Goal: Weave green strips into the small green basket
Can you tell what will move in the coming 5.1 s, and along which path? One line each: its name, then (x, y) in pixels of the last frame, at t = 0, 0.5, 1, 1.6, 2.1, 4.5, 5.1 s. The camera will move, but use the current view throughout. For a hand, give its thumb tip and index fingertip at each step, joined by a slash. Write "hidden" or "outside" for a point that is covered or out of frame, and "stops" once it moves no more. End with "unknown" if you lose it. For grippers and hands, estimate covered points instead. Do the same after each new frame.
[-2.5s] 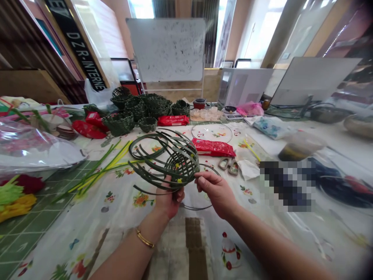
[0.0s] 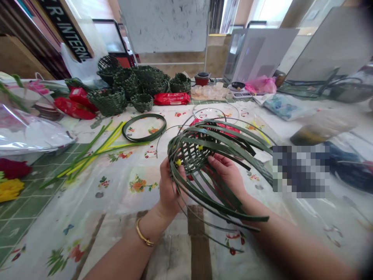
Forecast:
small green woven basket with loose strips: (191, 153) (190, 149) (187, 149) (193, 152) (197, 153) (185, 154) (168, 144)
metal scissors: (240, 148) (240, 148) (240, 148) (240, 148) (240, 148) (240, 148) (231, 146)
left hand: (183, 166)/(179, 155) (181, 164)/(179, 155) (179, 163)/(179, 155) (189, 169)/(190, 171) (191, 171)/(196, 176) (168, 153)/(175, 165) (146, 151)/(153, 152)
right hand: (209, 159)/(210, 155) (208, 157)/(211, 157) (209, 156)/(212, 154) (214, 162)/(221, 137) (211, 168)/(220, 138) (205, 170)/(203, 150) (226, 150)/(234, 150)

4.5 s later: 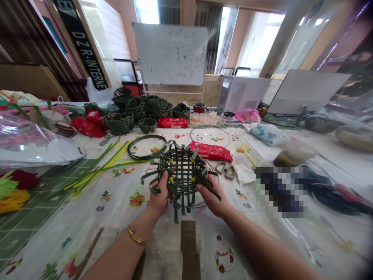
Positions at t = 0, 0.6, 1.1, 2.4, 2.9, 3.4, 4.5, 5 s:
small green woven basket with loose strips: (182, 171) (169, 163) (167, 162) (171, 178) (173, 176) (178, 178) (180, 177) (164, 169)
metal scissors: (225, 169) (222, 166) (238, 180) (221, 204) (223, 201) (216, 210) hidden (241, 190)
left hand: (168, 170)/(173, 180) (152, 167)/(156, 169) (147, 165)/(152, 170) (161, 172)/(162, 178) (163, 171)/(159, 180) (167, 173)/(167, 180) (169, 176)/(166, 184) unknown
right hand: (197, 185)/(197, 169) (218, 170)/(225, 170) (236, 178)/(236, 172) (228, 216)/(213, 198) (222, 207)/(211, 200) (216, 210)/(209, 202) unknown

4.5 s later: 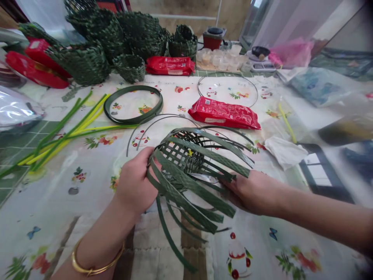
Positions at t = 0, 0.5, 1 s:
small green woven basket with loose strips: (180, 158) (151, 146) (114, 130)
metal scissors: hidden (275, 176) (263, 179)

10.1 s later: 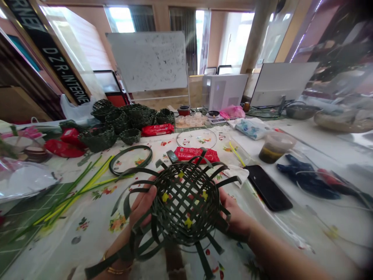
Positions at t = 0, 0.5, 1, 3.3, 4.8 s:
small green woven basket with loose strips: (185, 202) (185, 193) (188, 191) (179, 198) (183, 205)
left hand: (157, 185)/(159, 171) (151, 182)/(159, 169) (169, 182)/(176, 183) (165, 193)/(174, 172) (178, 195)/(182, 179)
right hand: (219, 218)/(203, 179) (214, 204)/(204, 179) (213, 203)/(206, 181) unknown

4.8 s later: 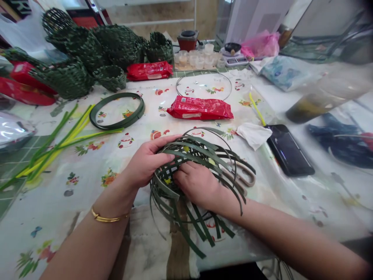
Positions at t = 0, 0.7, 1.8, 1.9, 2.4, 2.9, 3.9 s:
left hand: (177, 157)/(183, 137) (163, 160)/(178, 139) (164, 160)/(179, 138) (165, 160)/(179, 138) (169, 160)/(181, 138) stops
right hand: (178, 178)/(177, 181) (180, 177)/(174, 177) (184, 189)/(177, 185) (186, 190)/(176, 184) (186, 180)/(183, 184) (186, 180)/(182, 182) (185, 186)/(185, 189)

